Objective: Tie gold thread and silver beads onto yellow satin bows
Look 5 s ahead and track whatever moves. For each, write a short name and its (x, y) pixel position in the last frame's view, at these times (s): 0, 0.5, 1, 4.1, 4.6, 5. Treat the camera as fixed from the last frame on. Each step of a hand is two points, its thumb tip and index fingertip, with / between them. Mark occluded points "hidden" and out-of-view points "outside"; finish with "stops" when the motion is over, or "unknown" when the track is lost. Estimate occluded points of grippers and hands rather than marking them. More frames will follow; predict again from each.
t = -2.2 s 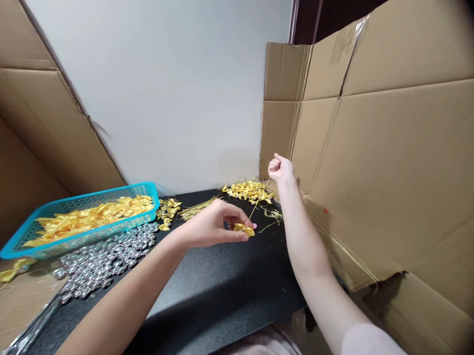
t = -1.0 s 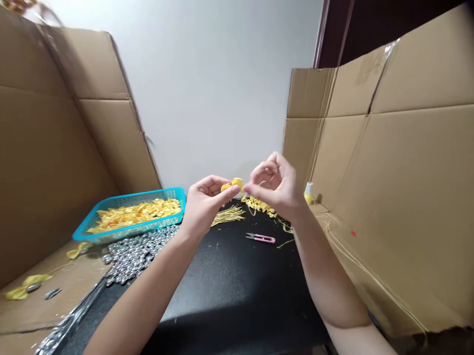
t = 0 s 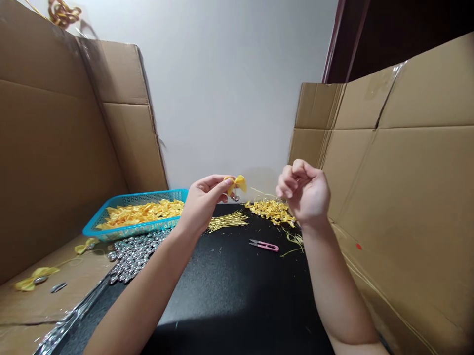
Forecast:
yellow satin bow with silver bead: (237, 185) (262, 223) (283, 241) (289, 275) (256, 270) (239, 268)
long thin gold thread: (262, 192) (292, 205) (289, 213) (290, 236) (261, 235) (257, 233)
left hand: (235, 181)/(235, 183) (262, 212)/(258, 217) (286, 238)/(290, 236) (292, 281)/(296, 279) (244, 284)/(253, 285) (241, 305)/(245, 273)
right hand: (299, 163)/(303, 180) (320, 161)/(321, 165) (296, 173)/(296, 174) (294, 182)/(289, 182) (279, 180)/(283, 183) (282, 173)/(281, 174)

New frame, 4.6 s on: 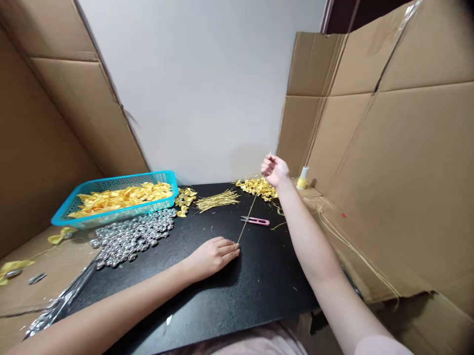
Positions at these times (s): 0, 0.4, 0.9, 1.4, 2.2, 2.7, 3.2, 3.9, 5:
yellow satin bow with silver bead: (246, 245) (230, 243) (224, 254) (227, 260) (237, 270) (243, 274) (243, 275) (243, 275) (238, 277)
long thin gold thread: (250, 212) (243, 211) (243, 209) (244, 210) (237, 223) (232, 229) (229, 234) stops
left hand: (235, 258)/(244, 257) (232, 275)/(236, 248) (226, 282)/(229, 249) (219, 279)/(232, 266) (238, 304)/(241, 274) (240, 317)/(248, 278) (239, 311)/(246, 288) (235, 304)/(242, 287) (207, 223)/(203, 230)
right hand: (269, 156)/(272, 158) (271, 147)/(270, 147) (265, 153)/(261, 152) (262, 156)/(263, 155) unknown

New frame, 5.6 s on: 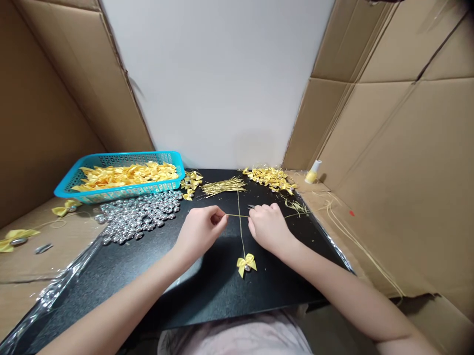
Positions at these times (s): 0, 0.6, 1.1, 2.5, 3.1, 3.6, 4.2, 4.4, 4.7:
short gold twist tie: (237, 216) (242, 216) (243, 217) (242, 215) (236, 224) (237, 225) (237, 229) stops
left hand: (227, 218)/(223, 226) (242, 222)/(234, 223) (246, 226)/(236, 229) (241, 220)/(232, 221) (237, 221)/(232, 219) (237, 221)/(232, 219) (236, 223)/(234, 219) stops
right hand: (250, 218)/(252, 222) (250, 210)/(247, 218) (250, 210)/(246, 217) (248, 212)/(243, 220) (238, 224)/(240, 218) (244, 219)/(239, 222) (242, 221)/(238, 219) (242, 220)/(239, 222) (240, 221)/(239, 225)

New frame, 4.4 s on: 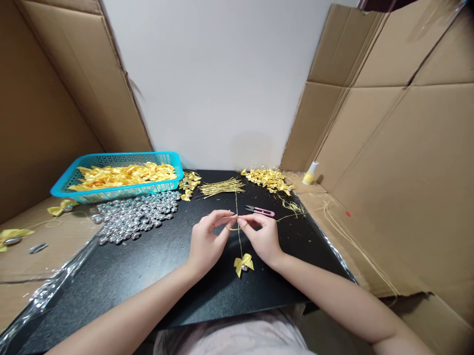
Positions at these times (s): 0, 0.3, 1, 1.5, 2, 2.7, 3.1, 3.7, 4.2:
yellow satin bow with silver bead: (243, 264) (243, 264) (243, 264) (243, 264) (243, 264) (243, 264) (245, 263) (242, 245) (242, 147)
short gold twist tie: (234, 228) (234, 229) (236, 226) (237, 229) (237, 228) (238, 231) (239, 222) (242, 247) (241, 159)
left hand: (234, 222)/(232, 218) (233, 222)/(234, 218) (237, 227)/(236, 225) (235, 224)/(235, 230) (234, 223)/(235, 228) (236, 225)/(236, 231) (240, 261)/(235, 254) (239, 242)/(236, 247) (243, 147)/(237, 163)
right hand: (240, 220)/(237, 221) (238, 221)/(237, 225) (241, 222)/(242, 232) (239, 223)/(242, 234) (242, 222)/(245, 233) (241, 225)/(244, 235) (244, 224)/(245, 231) (248, 246)/(247, 254) (246, 152)/(246, 163)

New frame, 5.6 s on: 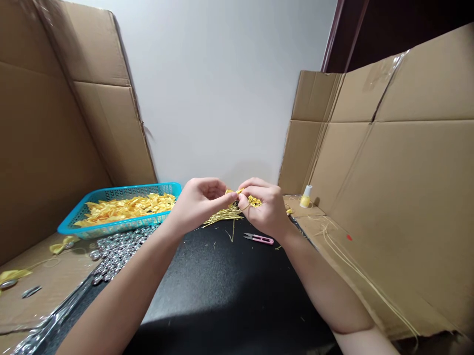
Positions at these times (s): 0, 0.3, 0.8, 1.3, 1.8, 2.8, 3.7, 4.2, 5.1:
yellow satin bow with silver bead: (234, 193) (233, 193) (233, 194) (235, 203) (242, 214) (245, 223) (248, 221) (249, 220) (238, 206)
short gold twist tie: (243, 206) (242, 206) (241, 207) (243, 211) (242, 222) (261, 232) (265, 232) (263, 232) (243, 225)
left hand: (238, 196)/(230, 203) (239, 200)/(228, 204) (234, 198)/(224, 204) (233, 205)/(225, 212) (239, 217)/(235, 219) (243, 225)/(238, 226) (247, 224)/(241, 224) (246, 223)/(241, 224) (241, 211)/(234, 210)
right hand: (243, 196)/(240, 207) (242, 197)/(238, 207) (252, 190)/(248, 194) (233, 199)/(235, 202) (251, 179)/(252, 183) (265, 209)/(267, 212) (254, 216)/(255, 219) (253, 218)/(253, 221) (246, 203)/(239, 203)

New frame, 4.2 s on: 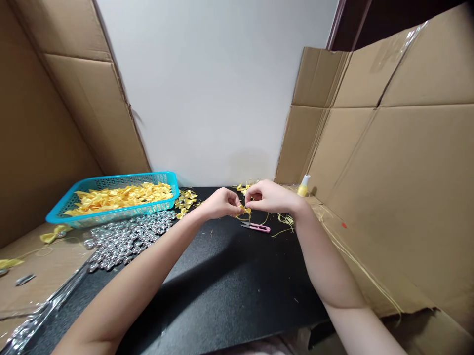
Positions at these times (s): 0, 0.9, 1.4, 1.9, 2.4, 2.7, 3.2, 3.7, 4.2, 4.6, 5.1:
yellow satin bow with silver bead: (245, 209) (235, 195) (224, 181) (222, 179) (222, 182) (222, 186) (221, 188) (221, 187) (208, 170) (178, 147) (183, 141)
long thin gold thread: hidden hidden hidden hidden hidden hidden hidden hidden (225, 187) (209, 170) hidden
short gold twist tie: (259, 221) (240, 214) (231, 192) (227, 188) (232, 187) (236, 186) (241, 188) (244, 187) (247, 208) (171, 147) (162, 142)
left hand: (243, 212)/(238, 212) (238, 200)/(230, 199) (226, 184)/(217, 186) (223, 183)/(216, 184) (224, 185)/(215, 186) (225, 190)/(217, 191) (222, 192)/(216, 192) (222, 191)/(216, 192) (211, 172)/(205, 174) (180, 149)/(174, 153) (180, 144)/(173, 149)
right hand: (249, 207)/(250, 210) (242, 191)/(235, 191) (239, 194)/(238, 196) (225, 190)/(230, 188) (235, 183)/(239, 188) (243, 176)/(247, 181) (260, 168)/(261, 171) (266, 167)/(269, 170) (270, 216)/(273, 217) (259, 209)/(266, 208) (249, 181)/(252, 181)

